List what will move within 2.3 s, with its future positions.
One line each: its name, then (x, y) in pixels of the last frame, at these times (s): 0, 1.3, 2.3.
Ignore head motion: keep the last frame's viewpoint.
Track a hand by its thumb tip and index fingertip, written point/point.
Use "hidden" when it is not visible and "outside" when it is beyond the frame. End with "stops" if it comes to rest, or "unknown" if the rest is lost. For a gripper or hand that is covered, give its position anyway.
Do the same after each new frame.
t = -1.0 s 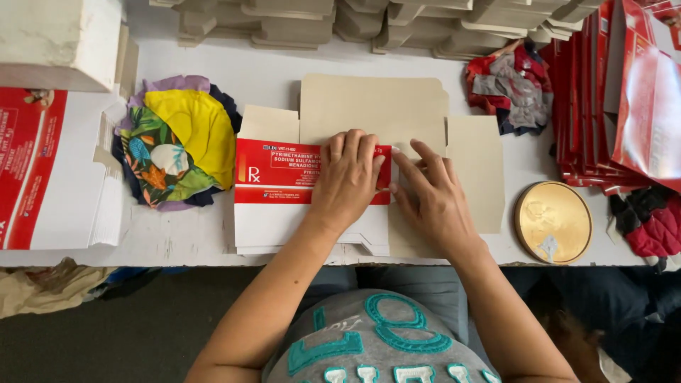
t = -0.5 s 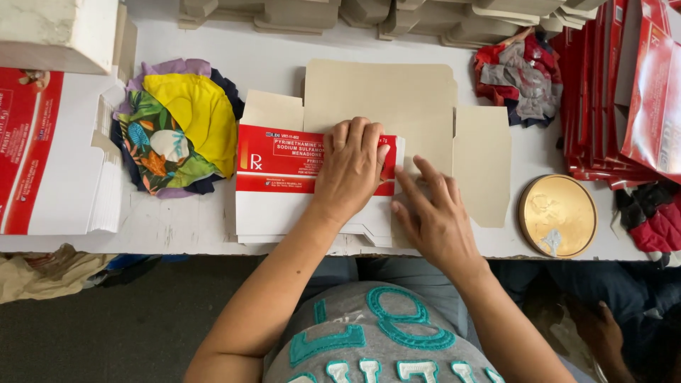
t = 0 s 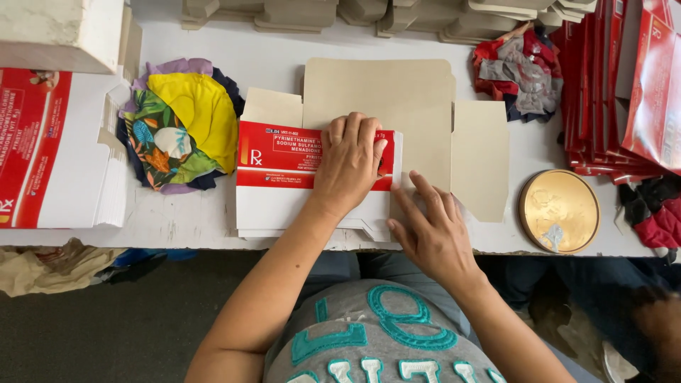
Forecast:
left hand: (386, 142)/(378, 126) (376, 144)/(374, 132) (223, 114)/(202, 89)
right hand: (392, 222)/(397, 187) (397, 176)/(408, 131) (406, 170)/(419, 125)

